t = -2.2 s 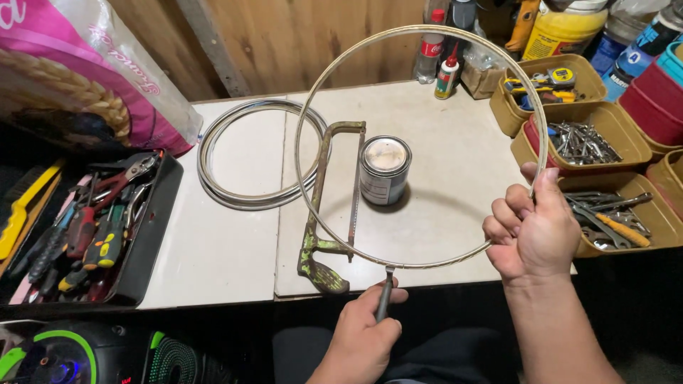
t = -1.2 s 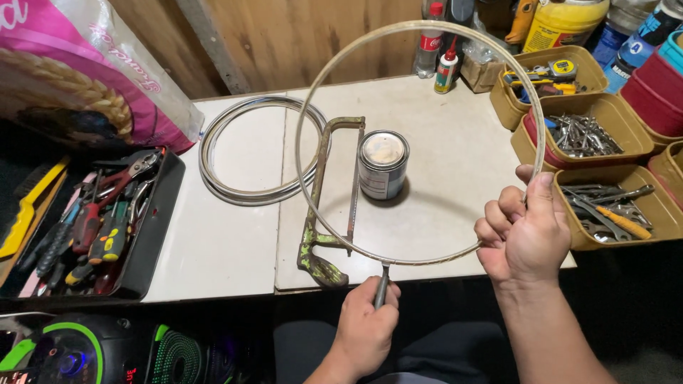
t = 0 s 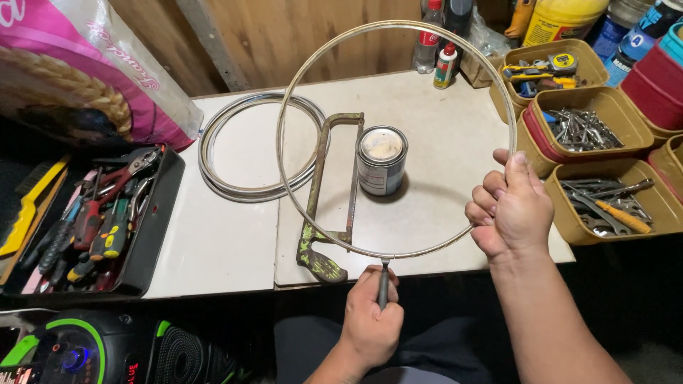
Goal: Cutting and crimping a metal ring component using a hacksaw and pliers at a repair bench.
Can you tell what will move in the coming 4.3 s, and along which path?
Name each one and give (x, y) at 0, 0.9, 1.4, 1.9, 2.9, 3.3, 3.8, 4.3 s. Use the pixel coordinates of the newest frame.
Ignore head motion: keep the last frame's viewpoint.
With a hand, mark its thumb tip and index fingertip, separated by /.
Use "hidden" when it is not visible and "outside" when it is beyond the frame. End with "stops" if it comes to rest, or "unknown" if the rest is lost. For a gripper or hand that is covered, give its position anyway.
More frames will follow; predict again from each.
large thin metal ring: (396, 139) (390, 130) (389, 124) (394, 117) (456, 165) (445, 178) (433, 192) (439, 177)
dark metal pliers: (383, 286) (384, 283) (387, 285) (388, 286) (407, 326) (407, 322) (410, 312) (410, 315)
left hand: (387, 308)/(389, 306) (386, 297)/(391, 297) (389, 294)/(387, 297) (387, 296)/(383, 297) (433, 359)/(426, 361) (426, 350)/(428, 357) (422, 336)/(419, 356) (422, 347)/(419, 351)
right hand: (520, 152)/(498, 156) (513, 143)/(494, 150) (521, 140)/(499, 147) (534, 138)/(510, 146) (612, 152)/(581, 143) (588, 162)/(561, 152) (563, 173)/(540, 171) (576, 177)/(552, 168)

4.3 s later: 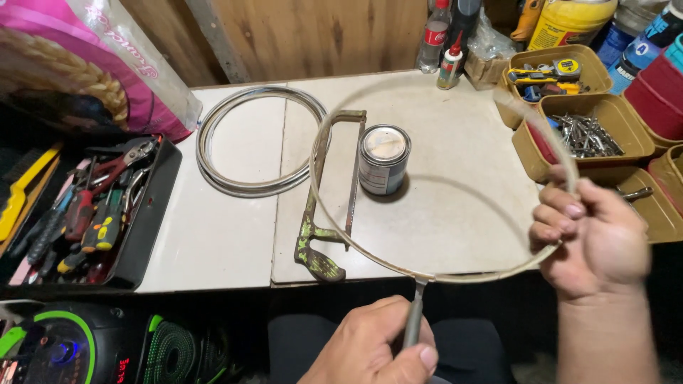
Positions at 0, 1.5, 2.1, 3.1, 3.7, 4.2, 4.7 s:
large thin metal ring: (443, 178) (512, 103) (510, 113) (501, 112) (509, 110) (509, 111) (504, 117)
dark metal pliers: (414, 317) (395, 298) (397, 299) (390, 296) stops
left hand: (427, 350)/(422, 353) (394, 318)/(406, 320) (403, 311)/(415, 298) (391, 313)/(398, 310) (392, 315)/(410, 296) (392, 316)/(409, 301) (393, 314)/(404, 313)
right hand: (581, 183)/(557, 173) outside outside/(654, 174) outside/(636, 179) (682, 169)/(646, 186) (679, 174)/(650, 189) (681, 162)/(636, 178)

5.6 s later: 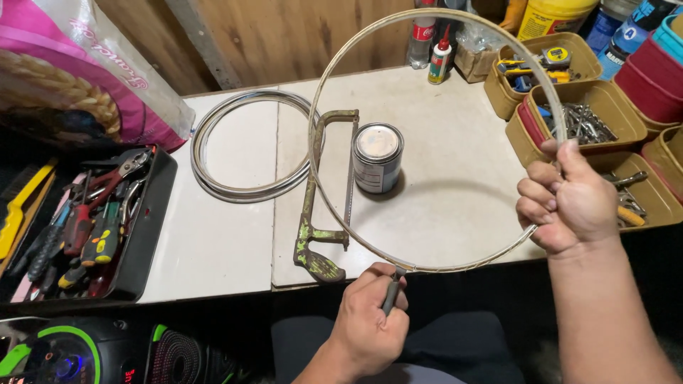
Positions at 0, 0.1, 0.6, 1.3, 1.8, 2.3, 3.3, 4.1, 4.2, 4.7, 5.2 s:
large thin metal ring: (438, 141) (436, 144) (427, 154) (429, 177) (432, 182) (506, 121) (507, 121) (461, 188) (457, 193) (455, 199) (518, 168)
dark metal pliers: (392, 293) (391, 294) (394, 298) (397, 293) (401, 296) (409, 321) (410, 324) (419, 328) (419, 325) (422, 323) (403, 314)
left hand: (391, 309)/(400, 313) (391, 311)/(401, 312) (395, 311)/(403, 314) (406, 314)/(406, 324) (409, 320)/(411, 326) (407, 337)/(423, 326) (408, 339)/(425, 329) (441, 357)/(433, 355) (438, 353)/(432, 355) (443, 350)/(435, 358) (399, 350)/(426, 342)
right hand: (568, 138)/(549, 149) (563, 139)/(545, 151) (543, 150)/(529, 162) (532, 171)/(525, 174) (536, 173)/(529, 174) outside (676, 167)/(673, 152) (587, 171)/(565, 165) (576, 175)/(557, 170) (569, 179)/(554, 176) (682, 174)/(656, 146)

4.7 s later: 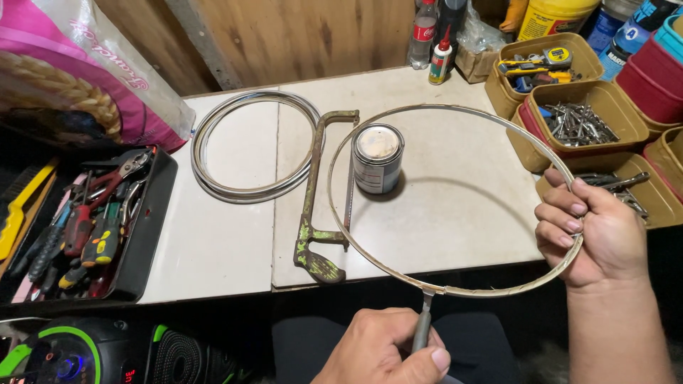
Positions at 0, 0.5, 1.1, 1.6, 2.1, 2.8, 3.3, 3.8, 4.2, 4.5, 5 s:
large thin metal ring: (456, 199) (519, 169) (508, 172) (510, 182) (497, 183) (497, 167) (456, 182) (446, 186) stops
dark metal pliers: (423, 325) (404, 315) (418, 305) (426, 296) (422, 283) (355, 264) (350, 265) (347, 266) (347, 258) stops
left hand: (444, 352)/(435, 360) (400, 352)/(427, 344) (411, 307)/(408, 300) (419, 301)/(408, 295) (415, 289)/(406, 291) (383, 275)/(390, 271) (387, 276)/(398, 286) (383, 276)/(389, 284) (380, 266)/(389, 277) stops
right hand: (571, 180)/(555, 177) outside/(659, 147) (668, 176)/(645, 146) (661, 169)/(636, 150) (636, 166)/(613, 151) (660, 170)/(635, 148) (589, 178)/(570, 168) (569, 183)/(550, 173) (571, 184)/(550, 174) (574, 181)/(555, 173) (574, 178)/(555, 170)

